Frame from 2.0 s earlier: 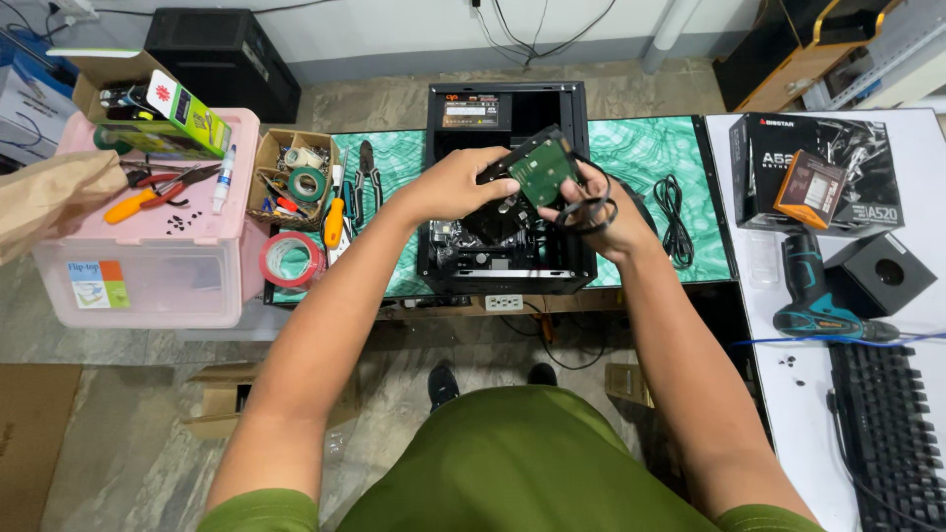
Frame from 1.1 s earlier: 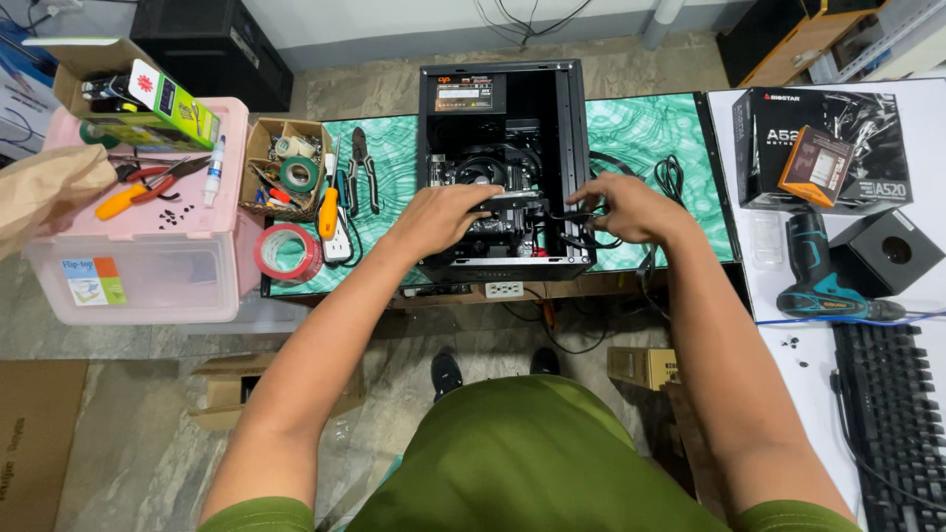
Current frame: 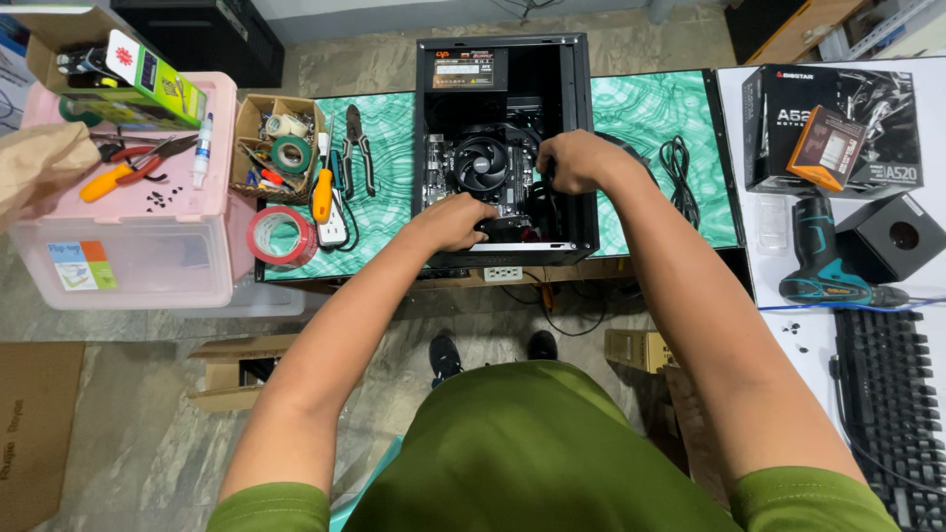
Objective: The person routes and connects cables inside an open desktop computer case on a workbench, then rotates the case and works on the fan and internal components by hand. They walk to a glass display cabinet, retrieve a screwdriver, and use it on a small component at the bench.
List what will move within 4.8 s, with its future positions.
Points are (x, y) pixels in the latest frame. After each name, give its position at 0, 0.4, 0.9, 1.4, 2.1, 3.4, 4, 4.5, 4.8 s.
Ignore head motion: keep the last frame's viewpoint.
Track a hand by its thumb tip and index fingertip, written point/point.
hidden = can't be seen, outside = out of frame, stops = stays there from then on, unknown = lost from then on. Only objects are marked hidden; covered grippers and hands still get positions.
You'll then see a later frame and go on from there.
hard drive with green circuit board: (504, 223) (505, 228) (505, 231) (508, 231) (501, 217) (486, 146) (472, 115) (470, 118) (482, 123)
black SATA data cable: (544, 180) (536, 203) (535, 211) (538, 214) (544, 172) (555, 136) (537, 101) (532, 111) (526, 122)
left hand: (482, 239)/(496, 219) (484, 243)/(500, 225) (484, 246)/(497, 224) (486, 248)/(497, 225) (483, 214)/(487, 193) (469, 167)/(465, 144) (461, 142)/(452, 120) (464, 145)/(454, 123) (476, 151)/(467, 130)
right hand: (562, 183)/(543, 170) (548, 198)/(525, 187) (542, 203)/(523, 190) (544, 204)/(530, 194) (564, 165)/(550, 145) (568, 152)/(592, 110) (549, 131)/(570, 86) (546, 129)/(555, 124) (530, 144)/(534, 113)

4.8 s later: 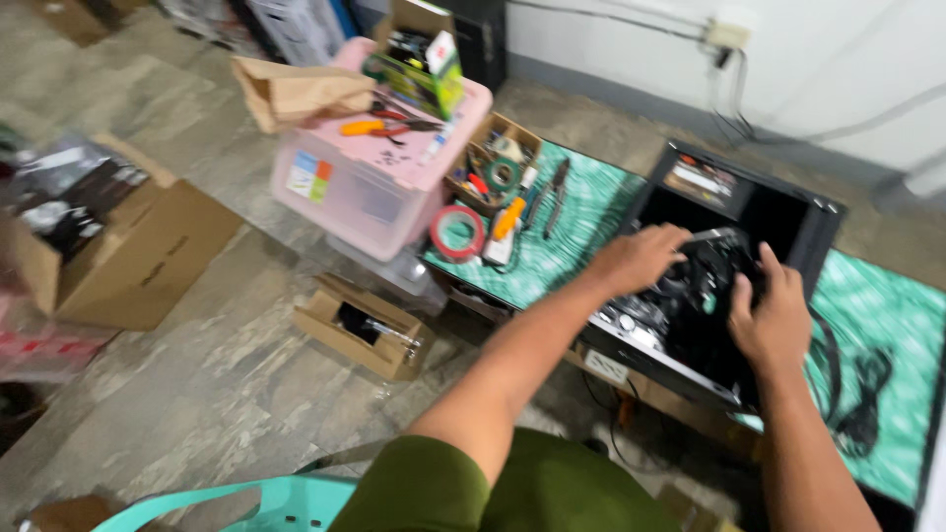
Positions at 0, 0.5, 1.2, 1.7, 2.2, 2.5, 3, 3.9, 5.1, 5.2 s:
hard drive with green circuit board: (707, 238) (704, 245) (710, 244) (711, 249) (703, 245) (706, 242) (702, 238) (703, 239) (535, 188) (533, 187)
black SATA data cable: (751, 259) (751, 247) (754, 244) hidden hidden hidden (764, 246) (740, 262) (571, 224) (561, 221)
left hand: (686, 259)/(687, 237) (685, 257)/(697, 232) (675, 255)/(699, 231) (678, 254)/(710, 233) (686, 253)/(710, 231) (686, 255)/(696, 233) (678, 251)/(680, 230) (679, 253)/(680, 232) (539, 203)/(526, 198) (537, 204)/(524, 197)
right hand: (743, 280)/(764, 255) (738, 253)/(751, 243) (736, 253)/(752, 239) (736, 253)/(750, 248) (735, 249)/(747, 244) (739, 256)/(752, 249) (805, 235)/(825, 237) outside (550, 266)/(546, 252) (542, 268)/(543, 256)

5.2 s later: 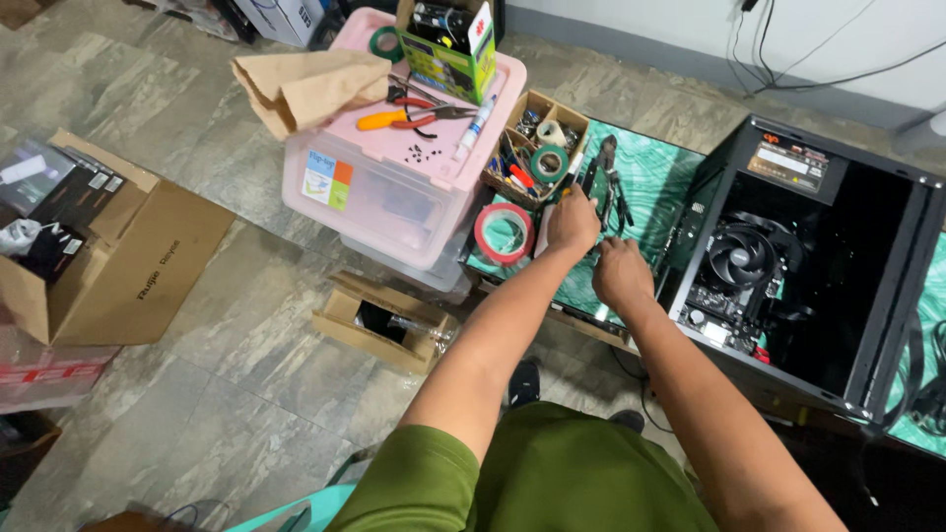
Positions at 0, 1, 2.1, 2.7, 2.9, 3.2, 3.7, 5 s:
left hand: (596, 199)/(579, 190) (582, 219)/(558, 183) (302, 249)/(237, 221) outside outside outside outside outside
right hand: (602, 266)/(600, 252) (545, 266)/(551, 249) (339, 212)/(330, 179) outside outside outside outside outside

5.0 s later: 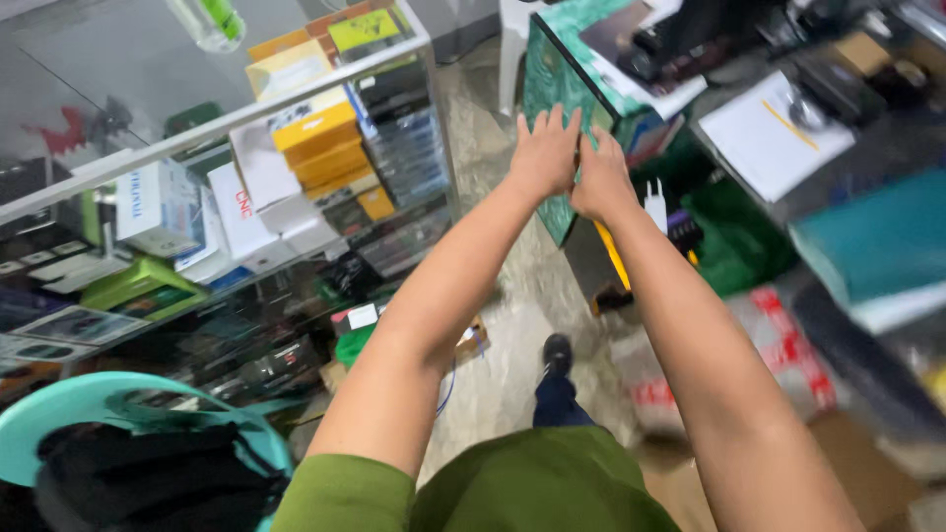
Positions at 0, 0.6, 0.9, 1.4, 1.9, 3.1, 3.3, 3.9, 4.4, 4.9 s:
left hand: (571, 163)/(574, 110) outside outside outside outside outside outside outside (52, 23)/(41, 29) (56, 23)/(46, 28)
right hand: (571, 186)/(580, 132) outside outside outside outside outside outside outside (17, 2)/outside (4, 4)/outside

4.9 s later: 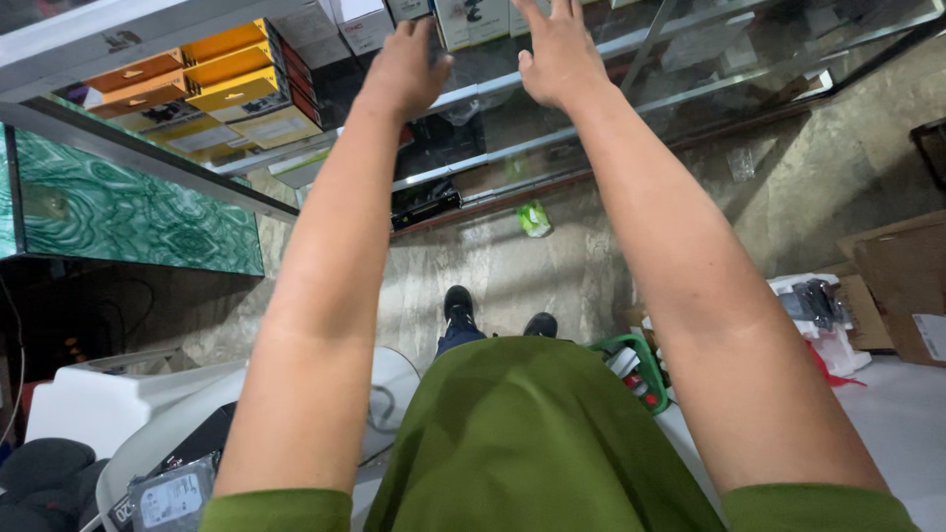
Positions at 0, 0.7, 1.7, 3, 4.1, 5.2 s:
left hand: (457, 56)/(435, 0) (474, 37)/outside (576, 0)/outside (447, 98)/(429, 38) (381, 169)/(364, 142) (398, 152)/(385, 138)
right hand: (510, 48)/outside (541, 83)/(538, 3) (575, 84)/(584, 13) (475, 112)/(469, 55) (378, 158)/(356, 126) (364, 116)/(363, 122)

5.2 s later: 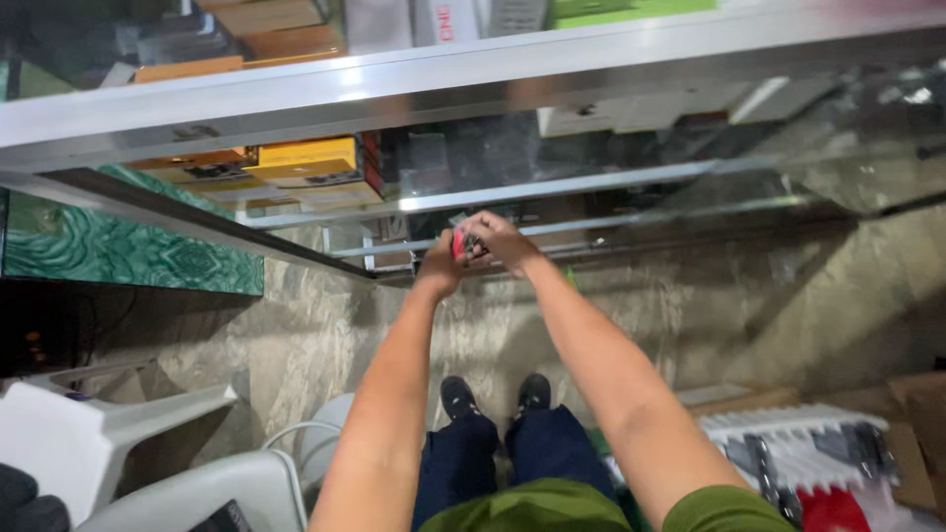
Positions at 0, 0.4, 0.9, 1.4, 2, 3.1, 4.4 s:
red cable in clear packet: (469, 244) (525, 239) (602, 255) (668, 254) (567, 264) (299, 213) outside
red cable in clear packet: (457, 247) (489, 281) (563, 275) (571, 296) hidden hidden hidden
left hand: (472, 247)/(458, 227) (540, 253)/(510, 234) (593, 272)/(574, 259) (585, 299)/(571, 284) (506, 219)/(454, 192) (332, 221)/(310, 199) outside
right hand: (451, 216)/(446, 219) (520, 231)/(518, 209) (595, 222)/(594, 211) (680, 221)/(679, 205) (581, 244)/(573, 223) (271, 186)/(257, 162) outside

